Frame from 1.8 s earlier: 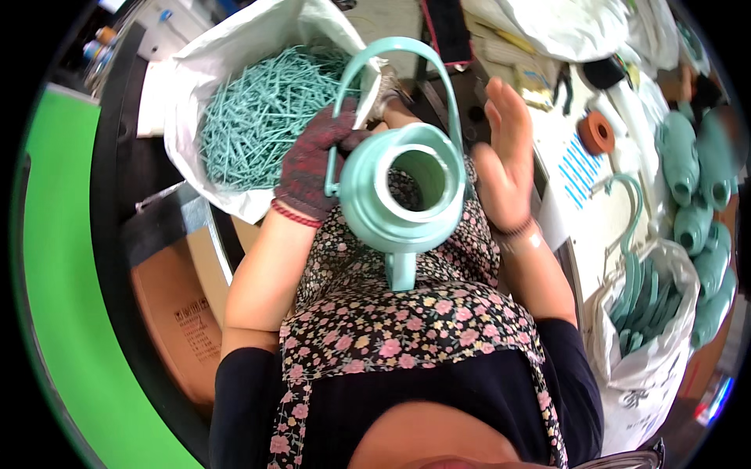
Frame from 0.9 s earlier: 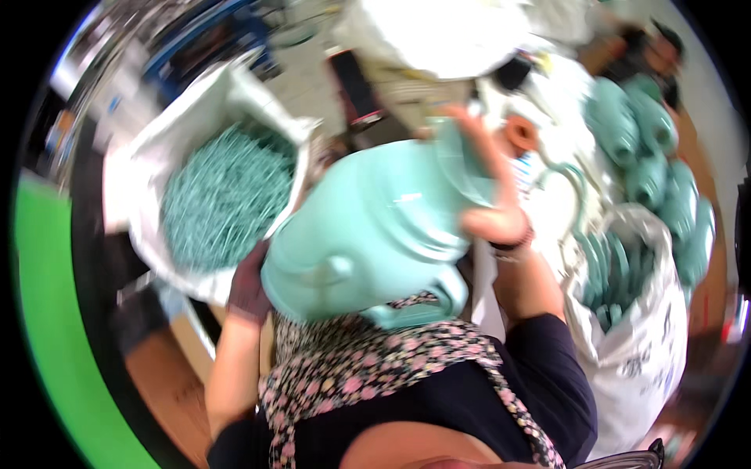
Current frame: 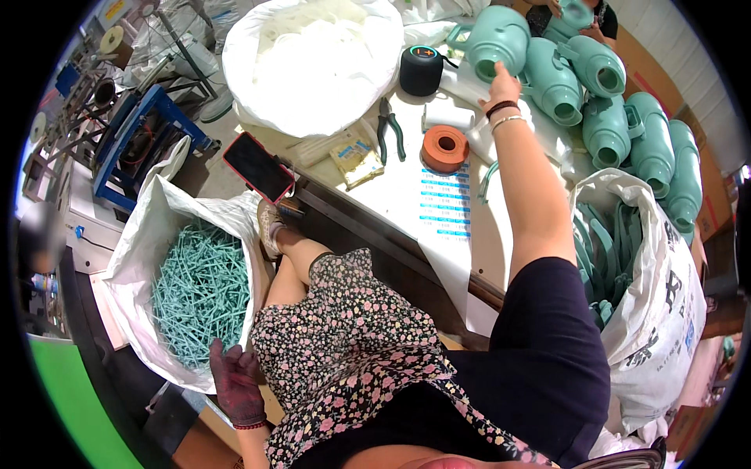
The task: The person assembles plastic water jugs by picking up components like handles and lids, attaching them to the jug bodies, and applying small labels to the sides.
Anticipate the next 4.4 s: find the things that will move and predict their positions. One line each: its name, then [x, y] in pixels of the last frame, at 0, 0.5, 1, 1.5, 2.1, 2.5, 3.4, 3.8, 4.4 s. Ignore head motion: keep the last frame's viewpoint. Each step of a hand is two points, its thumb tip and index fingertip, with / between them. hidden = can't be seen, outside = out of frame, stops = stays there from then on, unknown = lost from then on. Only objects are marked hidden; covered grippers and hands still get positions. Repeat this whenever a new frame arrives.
arched mint green jug handle: [455, 35] [441, 51] stops
left hand: [217, 361]/[217, 342] [328, 342]/[304, 280] [303, 363]/[280, 330] [290, 404]/[277, 344] [253, 375]/[286, 327] unknown
right hand: [498, 63]/[500, 73] [245, 280]/[239, 243] [212, 293]/[206, 270] [191, 364]/[181, 349] [195, 342]/[188, 326] [197, 319]/[194, 302] [193, 329]/[194, 316] [195, 354]/[192, 340] [199, 341]/[194, 327]

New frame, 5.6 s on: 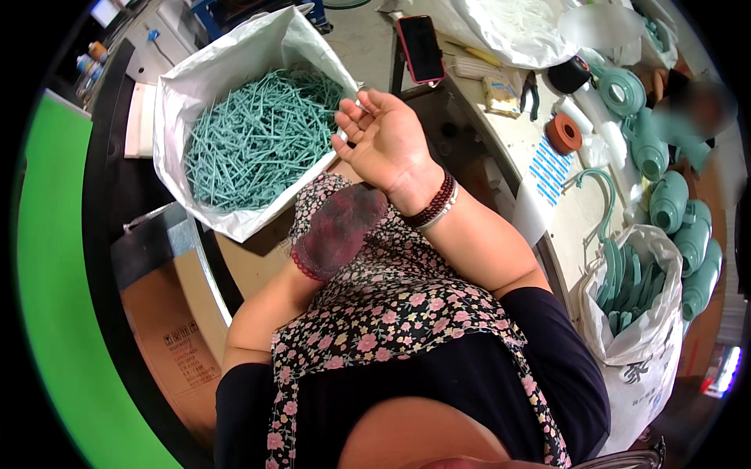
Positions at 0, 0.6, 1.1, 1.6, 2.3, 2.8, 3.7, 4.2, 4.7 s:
mint green plastic jug: hidden [122, 273] [122, 273] [122, 273] [122, 273] [129, 247] [181, 335] [182, 302] [380, 292]
mint green plastic sprue stick: hidden hidden hidden hidden hidden hidden hidden [237, 244] [344, 263]
left hand: [376, 205]/[381, 195] [373, 243]/[376, 229] [175, 269]/[177, 269] [186, 233]/[179, 232] [192, 308]/[191, 312] [169, 218]/[165, 219] [169, 341]/[171, 341] [162, 320]/[165, 300] [269, 247]/[272, 221]
right hand: [368, 92]/[360, 98] [334, 97]/[327, 105] [416, 176]/[425, 159] [427, 194]/[438, 173] [427, 196]/[437, 175] [423, 201]/[433, 177] [405, 183]/[415, 154] [256, 278]/[227, 231] [361, 304]/[376, 279]

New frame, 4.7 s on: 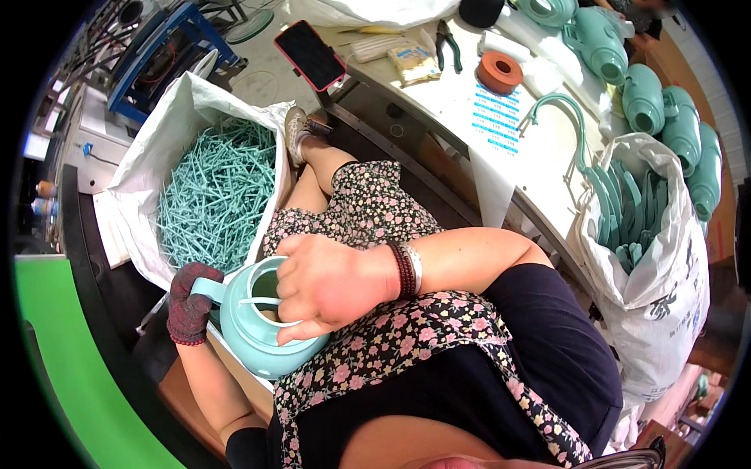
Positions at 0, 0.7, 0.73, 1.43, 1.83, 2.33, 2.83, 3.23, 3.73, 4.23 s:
mint green plastic jug: [264, 319] [268, 260] [267, 262] [205, 212] [109, 149] [288, 170] [274, 175] [308, 211] [269, 230] [300, 202]
small blue and white label: hidden hidden hidden hidden [489, 161] [339, 118] [285, 152] hidden hidden hidden
left hand: [205, 305]/[209, 280] [285, 297]/[271, 274] [287, 302]/[274, 278] [168, 252]/[154, 233] [77, 200]/[75, 187] [345, 274]/[344, 266] [355, 272]/[349, 272] [253, 263]/[228, 226] [244, 280]/[199, 194] [306, 259]/[271, 191]
right hand: [294, 344]/[303, 313] [350, 235]/[341, 214] [355, 241]/[344, 219] [402, 187]/[400, 168] [484, 168]/[486, 159] [351, 113]/[347, 69] [294, 144]/[305, 96] [387, 15]/[392, 15] [365, 16]/[370, 12] [345, 189]/[325, 173]

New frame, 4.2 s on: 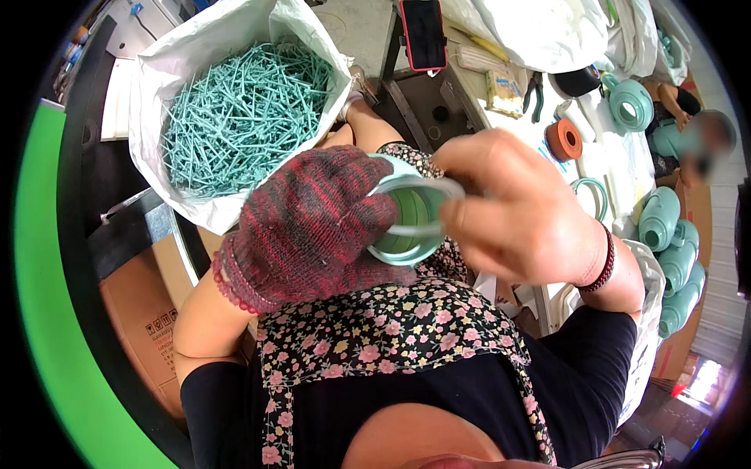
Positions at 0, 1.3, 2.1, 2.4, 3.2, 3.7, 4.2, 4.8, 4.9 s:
mint green plastic jug: [401, 211] [402, 221] [374, 187] [346, 184] [374, 213] [375, 195] [402, 210] [653, 140] [664, 151]
arched mint green jug handle: [596, 186] [596, 186] [601, 182] [644, 169] [353, 49] [378, 50] [425, 38] hidden hidden
translucent white sealing ring: [413, 206] [396, 250] hidden hidden hidden hidden hidden hidden hidden
left hand: [394, 268]/[391, 205] [386, 293]/[401, 265] [349, 219]/[353, 192] [317, 213]/[316, 182] [375, 244]/[378, 223] [327, 112]/[346, 111] [358, 135]/[348, 87] [224, 206]/[221, 199] [232, 210]/[228, 200]
right hand: [461, 236]/[457, 225] [420, 281]/[424, 269] [588, 223]/[594, 230] [633, 211]/[629, 222] [392, 111]/[380, 115] [427, 205]/[461, 104] [422, 256]/[484, 162] [657, 203]/[654, 190] [657, 198]/[656, 198]

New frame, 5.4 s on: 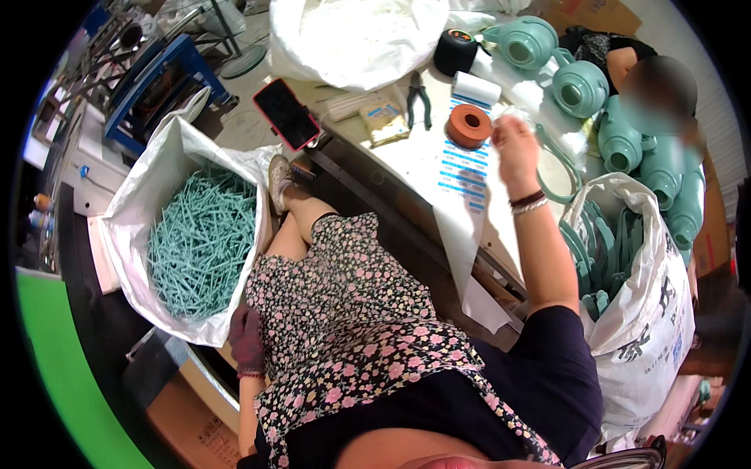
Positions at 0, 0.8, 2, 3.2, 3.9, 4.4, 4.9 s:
strip of blue barcode labels: [464, 176] [464, 176] [464, 176] [464, 176] [464, 176] [464, 176] [455, 194]
orange-brown spool: [468, 125] [468, 125] [468, 125] [468, 125] [468, 125] [468, 125] [466, 143]
left hand: [254, 314]/[250, 307] [309, 316]/[304, 306] stops
right hand: [501, 120]/[502, 121] [339, 263]/[351, 276] [344, 267]/[336, 268] [342, 264]/[341, 268] [345, 264]/[339, 264] [420, 158]/[427, 150] [440, 186]/[452, 177]

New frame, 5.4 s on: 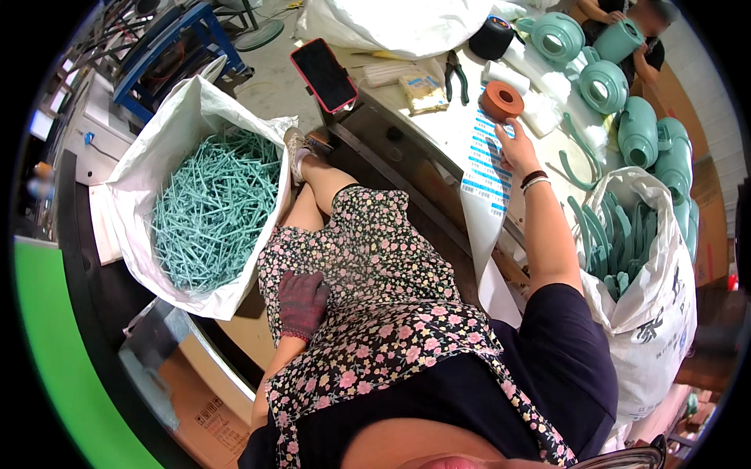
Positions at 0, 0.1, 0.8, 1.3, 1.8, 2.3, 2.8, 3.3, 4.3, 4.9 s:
mint green plastic jug: [141, 378] [141, 378] [141, 378] [166, 364] [216, 315] [334, 260] [330, 242] [299, 244] [285, 265] [279, 249]
small blue and white label: hidden hidden hidden hidden hidden hidden [486, 199] [346, 230] [329, 250] [333, 281]
left hand: [324, 289]/[320, 278] [318, 292]/[312, 280] [252, 382]/[251, 383] [212, 394]/[216, 399] [212, 381]/[215, 366] [309, 316]/[287, 291] [302, 308]/[299, 287] [354, 299]/[328, 270] [313, 313]/[295, 283] [248, 303]/[219, 281]
right hand: [496, 128]/[505, 123] [492, 128]/[505, 117] [432, 185]/[431, 171] [453, 196]/[450, 189] [311, 291]/[273, 252] [387, 250]/[395, 223] [486, 211]/[489, 206] [350, 225]/[351, 227] [344, 229]/[349, 177] [354, 212]/[335, 201]

